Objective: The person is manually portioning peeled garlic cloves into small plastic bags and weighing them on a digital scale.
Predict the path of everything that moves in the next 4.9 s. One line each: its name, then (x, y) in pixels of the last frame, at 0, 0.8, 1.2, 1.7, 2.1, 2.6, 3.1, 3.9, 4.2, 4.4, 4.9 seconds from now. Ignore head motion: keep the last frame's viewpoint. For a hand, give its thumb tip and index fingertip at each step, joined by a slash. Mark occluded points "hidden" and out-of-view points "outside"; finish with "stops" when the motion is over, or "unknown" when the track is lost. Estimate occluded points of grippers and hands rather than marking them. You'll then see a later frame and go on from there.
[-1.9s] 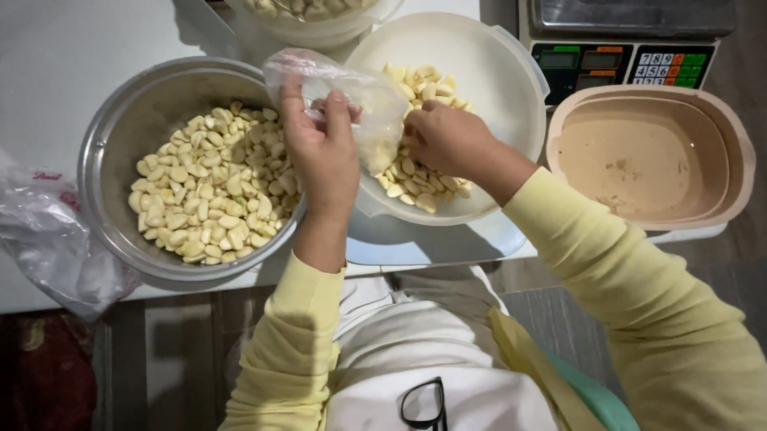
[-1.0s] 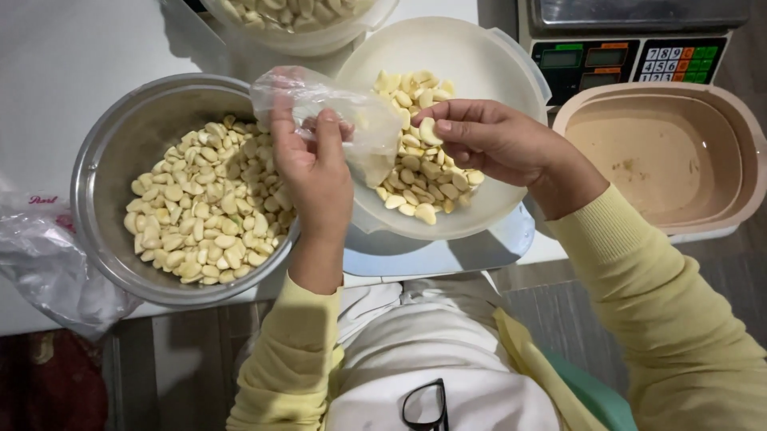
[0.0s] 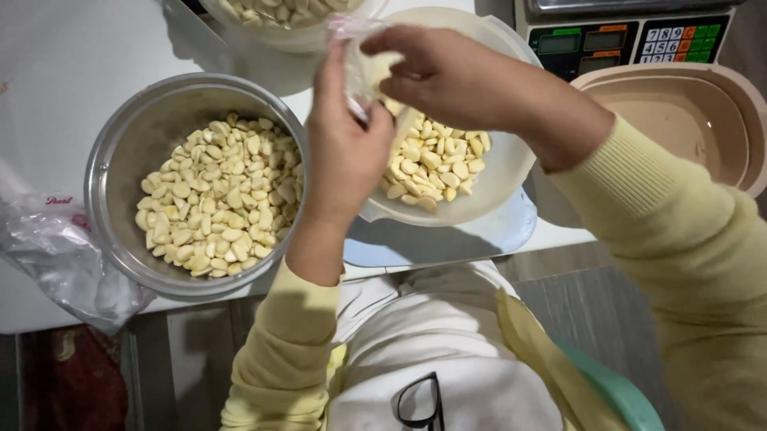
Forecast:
small clear plastic bag of garlic: (372, 74) (350, 90) (347, 87) (349, 87) (350, 89) (371, 80) (381, 87) (327, 51) stops
small handful of peeled garlic cloves: hidden hidden hidden (486, 68) (476, 56) (459, 36) hidden hidden hidden hidden hidden
left hand: (380, 108)/(345, 28) (337, 100)/(284, 45) (338, 99)/(280, 45) (339, 100)/(280, 44) (338, 99)/(282, 43) (365, 100)/(314, 36) (375, 109)/(342, 38) (308, 60)/(226, 26) (316, 63)/(239, 30) (325, 67)/(246, 28) (325, 68)/(251, 29)
right hand: (383, 79)/(362, 46) (434, 174)/(424, 168) (429, 91)/(411, 85) (464, 55)/(454, 63) (440, 104)/(438, 89) (441, 29)/(418, 25) (407, 93)/(379, 57) (447, 101)/(435, 108) (408, 138)/(400, 133) (412, 154)/(409, 142) (433, 132)/(413, 131)

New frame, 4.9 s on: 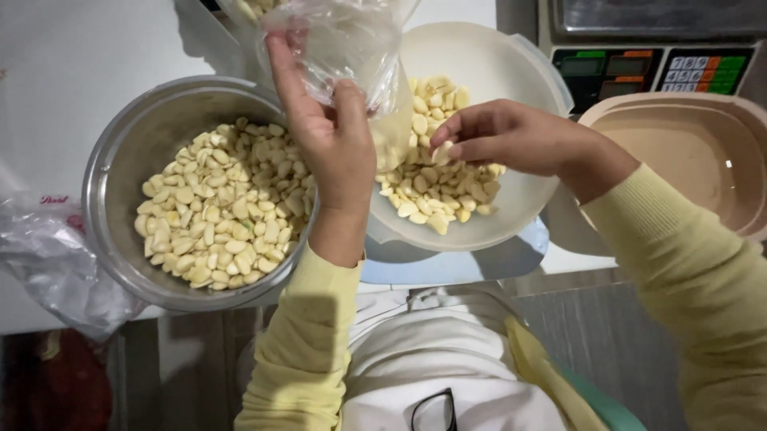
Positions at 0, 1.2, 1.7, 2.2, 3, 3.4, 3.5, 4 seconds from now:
small clear plastic bag of garlic: (352, 69) (356, 75) (357, 74) (358, 74) (357, 76) (359, 72) (375, 72) (419, 77)
small handful of peeled garlic cloves: (442, 153) (439, 132) (439, 130) (438, 128) (446, 127) (451, 127) (486, 113) (435, 80)
left hand: (346, 84)/(271, 40) (349, 87)/(274, 43) (348, 89)/(276, 43) (352, 89)/(280, 37) (348, 91)/(278, 42) (354, 87)/(289, 31) (367, 91)/(316, 24) (414, 119)/(414, 38)
right hand: (451, 154)/(430, 151) (448, 134)/(438, 137) (428, 153)/(424, 136) (444, 134)/(444, 142) (424, 149)/(409, 139) (456, 131)/(440, 134) (489, 113)/(465, 109) (449, 57)/(437, 58)

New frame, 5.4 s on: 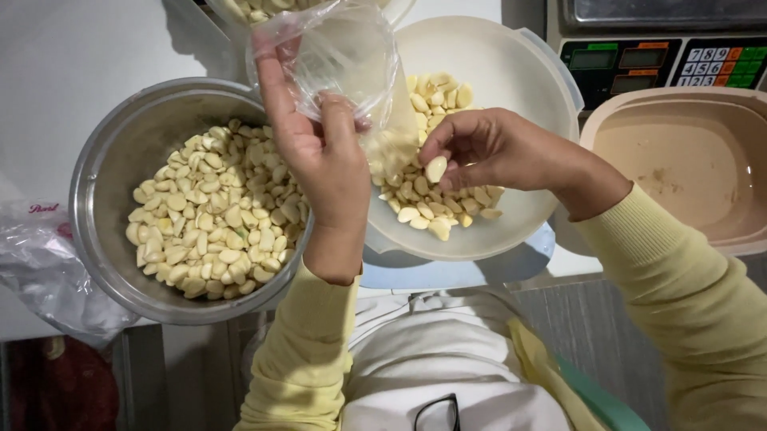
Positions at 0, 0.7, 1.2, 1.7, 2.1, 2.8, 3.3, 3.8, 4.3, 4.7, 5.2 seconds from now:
small clear plastic bag of garlic: (350, 78) (356, 86) (363, 96) (365, 97) (367, 98) (370, 98) (369, 97) (369, 97) (372, 96) (372, 93) (397, 93)
small handful of peeled garlic cloves: (436, 169) (438, 177) (436, 187) (433, 198) (431, 207) (435, 205) (437, 203) (440, 196) (443, 189) (445, 183) (423, 75)
left hand: (333, 97)/(259, 41) (336, 95)/(269, 46) (340, 98)/(275, 43) (340, 99)/(279, 46) (339, 99)/(279, 47) (344, 100)/(279, 49) (343, 97)/(281, 46) (345, 98)/(287, 46) (350, 99)/(291, 44) (355, 99)/(297, 45) (391, 112)/(364, 31)
right hand: (441, 190)/(423, 167) (432, 187)/(414, 184) (429, 205)/(407, 205) (421, 198)/(413, 203) (428, 224)/(413, 223) (427, 207)/(410, 203) (430, 219)/(429, 222) (426, 235)/(419, 228) (425, 218)/(430, 221) (429, 203)/(428, 207) (413, 71)/(408, 74)

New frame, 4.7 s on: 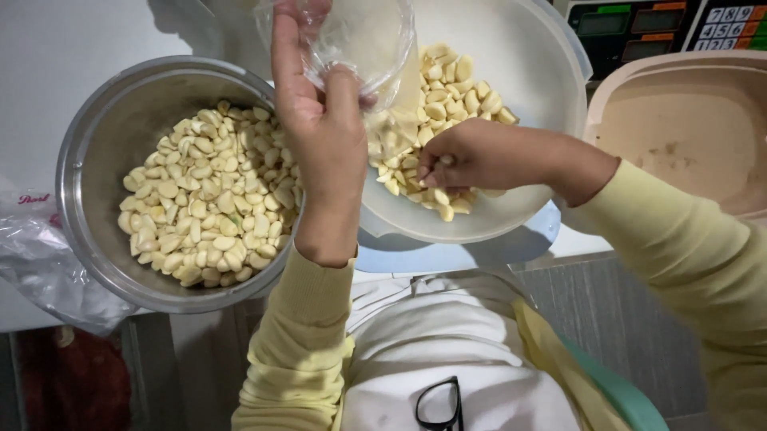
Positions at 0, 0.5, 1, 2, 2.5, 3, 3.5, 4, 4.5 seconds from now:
small clear plastic bag of garlic: (364, 65) (390, 63) (367, 69) (373, 66) (374, 73) (376, 72) (378, 70) (374, 69) (372, 60)
small handful of peeled garlic cloves: (445, 162) (417, 43) hidden hidden hidden hidden hidden hidden hidden
left hand: (345, 72)/(281, 12) (385, 84)/outside (345, 73)/(286, 13) (344, 67)/(293, 3) (344, 71)/(303, 5) (344, 71)/(318, 8) (349, 69)/(311, 2) (347, 69)/(317, 8) (344, 68)/outside
right hand: (428, 183)/(427, 187) (406, 37)/(401, 42) (429, 102)/(420, 110) (471, 138)/(452, 124) (431, 197)/(428, 186) (442, 192)/(438, 195) (440, 193)/(441, 195) (446, 198)/(454, 191) (451, 206)/(456, 197)

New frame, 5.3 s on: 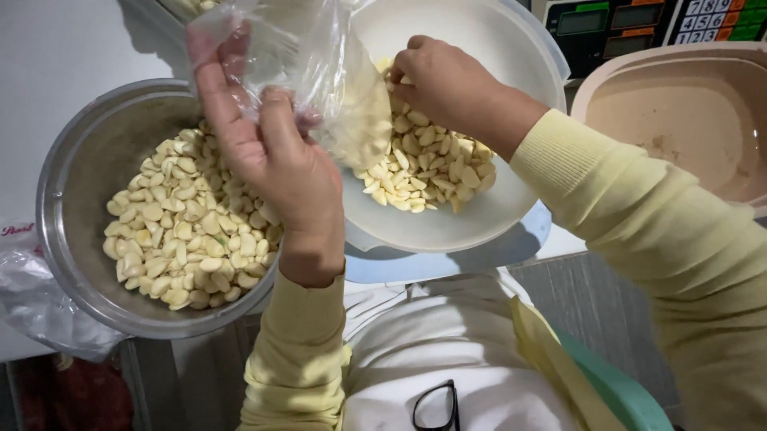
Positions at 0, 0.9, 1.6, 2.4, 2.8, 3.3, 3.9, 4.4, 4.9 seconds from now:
small clear plastic bag of garlic: (318, 78) (334, 65) (317, 76) (384, 80) (382, 81) (355, 82) (398, 92) (406, 99) (403, 102)
peeled garlic clove: hidden hidden hidden hidden hidden hidden (429, 117) (442, 106) (440, 111)
left hand: (279, 90)/(199, 35) (312, 89)/(252, 24) (282, 94)/(203, 36) (371, 97)/(337, 23) (378, 105)/(353, 29) (332, 95)/(290, 28) (408, 106)/(411, 77) (430, 113)/(431, 106) (419, 107)/(427, 106)
right hand: (396, 89)/(398, 84) (456, 59)/(445, 68) (409, 67)/(410, 64) unknown

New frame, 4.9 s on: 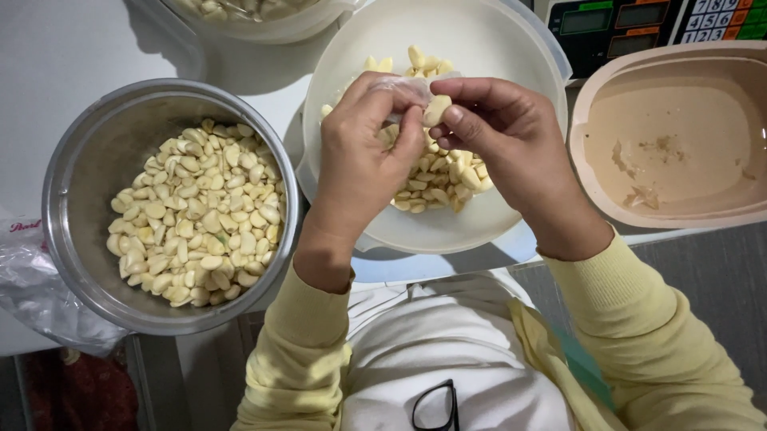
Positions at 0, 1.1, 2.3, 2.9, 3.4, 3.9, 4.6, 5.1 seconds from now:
small clear plastic bag of garlic: (399, 102) (402, 103) (389, 82) (343, 84) (340, 84) (330, 84) stops
peeled garlic clove: (436, 110) (438, 112) (413, 83) hidden hidden hidden hidden hidden
left hand: (414, 106)/(422, 105) (417, 114)/(426, 109) (393, 111)/(408, 48) (325, 113)/(259, 36) (315, 106)/(252, 37) (298, 104)/(224, 49) (295, 102)/(225, 42) (292, 104)/(219, 47)
right hand: (444, 114)/(435, 88) (444, 117)/(436, 93) (413, 89)/(421, 68) (432, 76)/(407, 71) (450, 111)/(439, 106) (465, 55)/(428, 57) (437, 120)/(428, 101) (451, 66)/(451, 74)

